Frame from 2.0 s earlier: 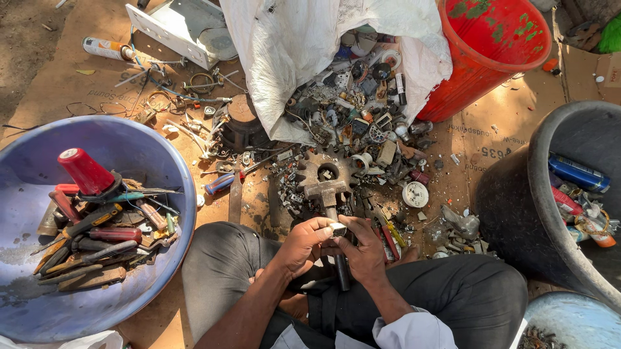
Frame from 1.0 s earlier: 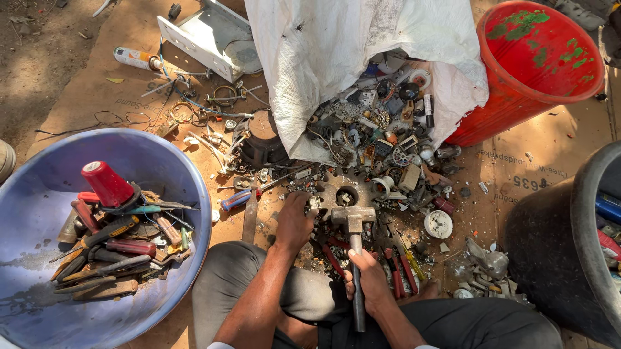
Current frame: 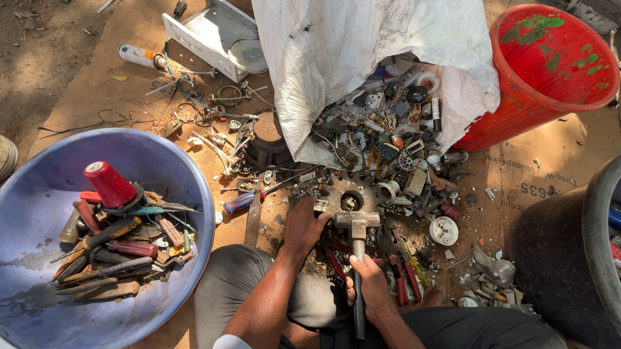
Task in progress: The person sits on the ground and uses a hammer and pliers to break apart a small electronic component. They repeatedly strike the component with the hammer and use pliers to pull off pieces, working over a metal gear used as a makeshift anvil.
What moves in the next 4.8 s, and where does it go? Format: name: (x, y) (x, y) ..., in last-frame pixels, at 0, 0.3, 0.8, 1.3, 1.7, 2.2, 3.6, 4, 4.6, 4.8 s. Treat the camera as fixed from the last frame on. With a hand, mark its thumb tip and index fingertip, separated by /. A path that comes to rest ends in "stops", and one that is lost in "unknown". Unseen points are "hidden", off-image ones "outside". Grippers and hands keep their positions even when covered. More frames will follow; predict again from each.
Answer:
hammer with black grip: (358, 255) (360, 251) (349, 218) (356, 214) (358, 222) (360, 220) (353, 216) (355, 215) (348, 218) (345, 219)
left hand: (331, 213)/(313, 197) (330, 213)/(314, 197) (328, 216)/(315, 198) (325, 216)/(313, 198) (327, 213)/(313, 196) (328, 213)/(314, 197) (326, 214)/(313, 196) (323, 214)/(312, 190) (321, 217)/(312, 192) (318, 221)/(311, 191)
right hand: (353, 257)/(349, 261) (354, 256)/(354, 251) (349, 236)/(358, 211) (356, 235)/(363, 212) (358, 241)/(364, 221) (358, 239)/(365, 220) (352, 234)/(358, 211) (356, 235)/(362, 214) (349, 237)/(355, 216) (348, 237)/(355, 217)

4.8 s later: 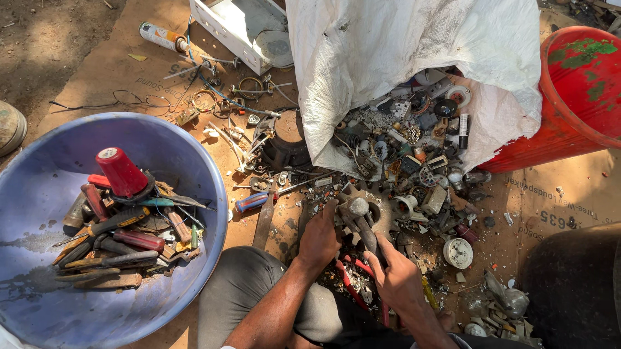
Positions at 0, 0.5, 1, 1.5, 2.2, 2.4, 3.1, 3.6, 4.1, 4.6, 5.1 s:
hammer with black grip: (367, 234) (369, 231) (378, 240) (369, 262) stops
red and black handled pliers: hidden hidden hidden hidden (430, 344) (430, 344) (430, 344) (403, 287) (416, 327) (350, 303) (353, 306)
small white electronic component: (338, 220) (337, 219) (339, 221) (349, 239) (375, 292) (369, 295) (360, 278) (332, 236) stops
left hand: (335, 230)/(333, 199) (332, 229)/(327, 196) (338, 227)/(336, 208) (351, 247)/(352, 225) (370, 299)/(377, 286) (367, 295)/(374, 281) (371, 297)/(367, 274) (340, 243)/(338, 221) (326, 227)/(341, 224) (329, 228)/(342, 228) (333, 229)/(342, 227)
right hand: (368, 254)/(377, 233) (372, 249)/(381, 226) (375, 252)/(375, 238) (372, 266)/(378, 255) (377, 296)/(384, 292) (373, 293)/(378, 289) (377, 290)/(368, 278) (384, 285)/(393, 276) (394, 322)/(400, 285) (346, 315)/(341, 287) (342, 310)/(336, 291)

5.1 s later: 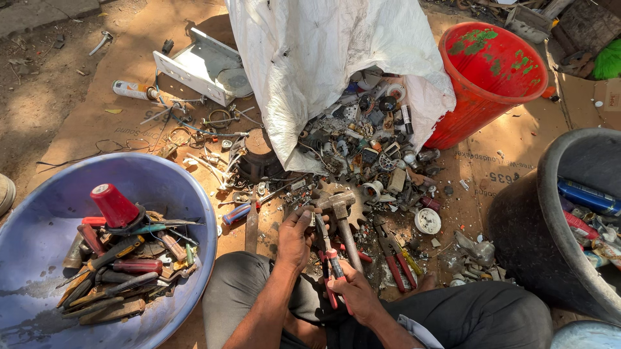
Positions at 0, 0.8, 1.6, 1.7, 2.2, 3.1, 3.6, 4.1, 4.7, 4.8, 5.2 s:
red and black handled pliers: (329, 257) (329, 255) (335, 251) (339, 251) (335, 256) (326, 270) (331, 217) (343, 213) (354, 228) (358, 227) (375, 232)
small white electronic component: (311, 220) (313, 221) (312, 222) (309, 224) (305, 228) (298, 230) (317, 234) (332, 229) (339, 245) (340, 242) (335, 241)
left hand: (307, 212)/(315, 209) (310, 215)/(316, 211) (301, 213)/(315, 211) (299, 212)/(315, 215) (287, 210)/(307, 215) (276, 214)/(304, 219) (299, 220)/(325, 230) (328, 238)/(325, 218) (329, 235)/(342, 241) (328, 234)/(344, 244) (280, 217)/(283, 219)
right hand: (331, 282)/(323, 268) (327, 278)/(326, 278) (331, 278)/(336, 266) (334, 278)/(339, 266) (336, 283)/(345, 268) (330, 292)/(334, 274) (318, 246)/(323, 229) (336, 230)/(335, 237) (346, 254)/(350, 242) (349, 254)/(349, 244) (362, 255)/(364, 253)

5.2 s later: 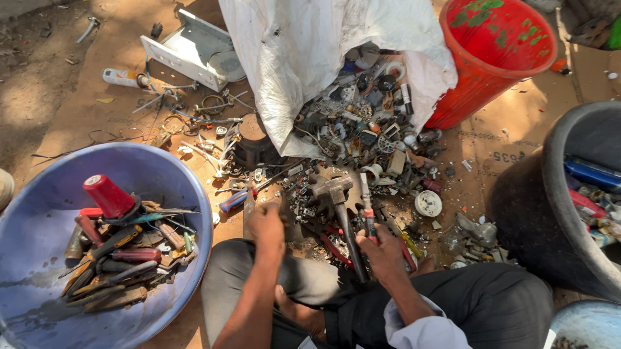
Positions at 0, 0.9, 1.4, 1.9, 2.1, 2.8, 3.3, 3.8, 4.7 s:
red and black handled pliers: (369, 215) (359, 292) (352, 288) (347, 284) (346, 284) (348, 286) (356, 286) (351, 288) (351, 272)
small white electronic component: (332, 227) (320, 226) (327, 224) (327, 227) (328, 229) (336, 240) (336, 239) (321, 219) (334, 224)
left hand: (276, 205)/(280, 207) (309, 216)/(323, 212) (316, 202)/(338, 217) (312, 202)/(337, 226) (314, 205)/(339, 230) (337, 218)/(346, 232) (353, 239)/(351, 242) (310, 202)/(323, 209) (332, 211)/(344, 222)
right hand: (359, 240)/(362, 238) (370, 328)/(354, 304) (367, 328)/(346, 297) (366, 325)/(343, 294) (367, 324)/(337, 292) (368, 325)/(362, 313) (370, 320)/(358, 305) (367, 333)/(350, 317) (368, 315)/(348, 291)

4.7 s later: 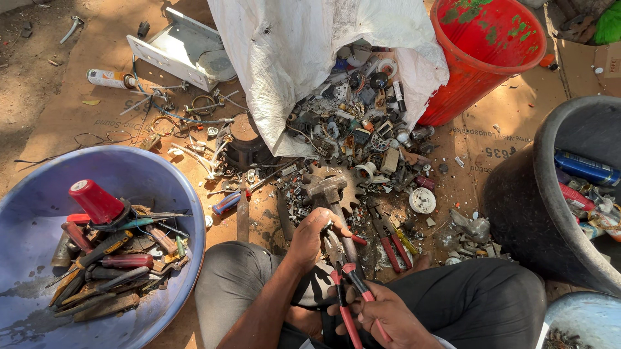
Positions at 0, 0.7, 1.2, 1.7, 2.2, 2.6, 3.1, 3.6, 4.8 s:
red and black handled pliers: (344, 273) (348, 274) (351, 276) (348, 268) (338, 269) (335, 256) (334, 247) (347, 245) (345, 262)
small white electronic component: (327, 225) (339, 232) (335, 234) (332, 219) (312, 232) (313, 227) (315, 221) (317, 216) (309, 220)
left hand: (324, 212)/(337, 223) (339, 223)/(345, 230) (346, 231)/(333, 236) (333, 213)/(338, 221) (302, 207)/(313, 227) (284, 203)/(304, 217) (277, 198)/(300, 213) (301, 201)/(321, 213) (302, 195)/(317, 216)
right hand: (362, 317)/(342, 293) (361, 316)/(345, 295) (359, 309)/(357, 302) (365, 290)/(363, 272) (344, 298)/(340, 281) (341, 280)/(338, 263) (342, 272)/(343, 264) (356, 270)/(357, 263) (350, 294)/(348, 289)

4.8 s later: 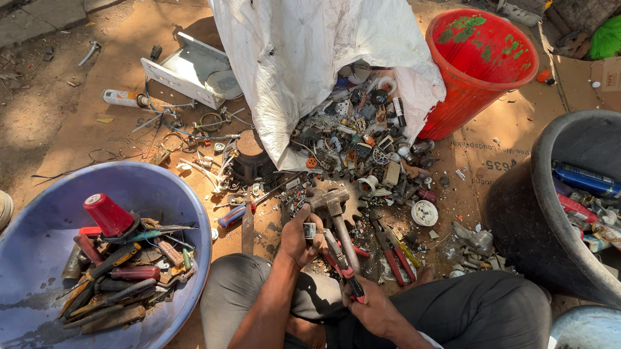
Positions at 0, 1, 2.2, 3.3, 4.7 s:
red and black handled pliers: (346, 272) (355, 312) (377, 315) (369, 301) (382, 312)
small white electronic component: (310, 231) hidden (325, 267) (331, 267) (313, 254)
left hand: (303, 206)/(318, 226) (401, 251)/(401, 249) (308, 236)/(335, 258) (323, 239)/(345, 269) (285, 232)/(320, 250)
right hand: (351, 305)/(349, 300) (359, 312)/(349, 301) outside/(378, 311) (389, 331)/(382, 310) (381, 327)/(378, 311)

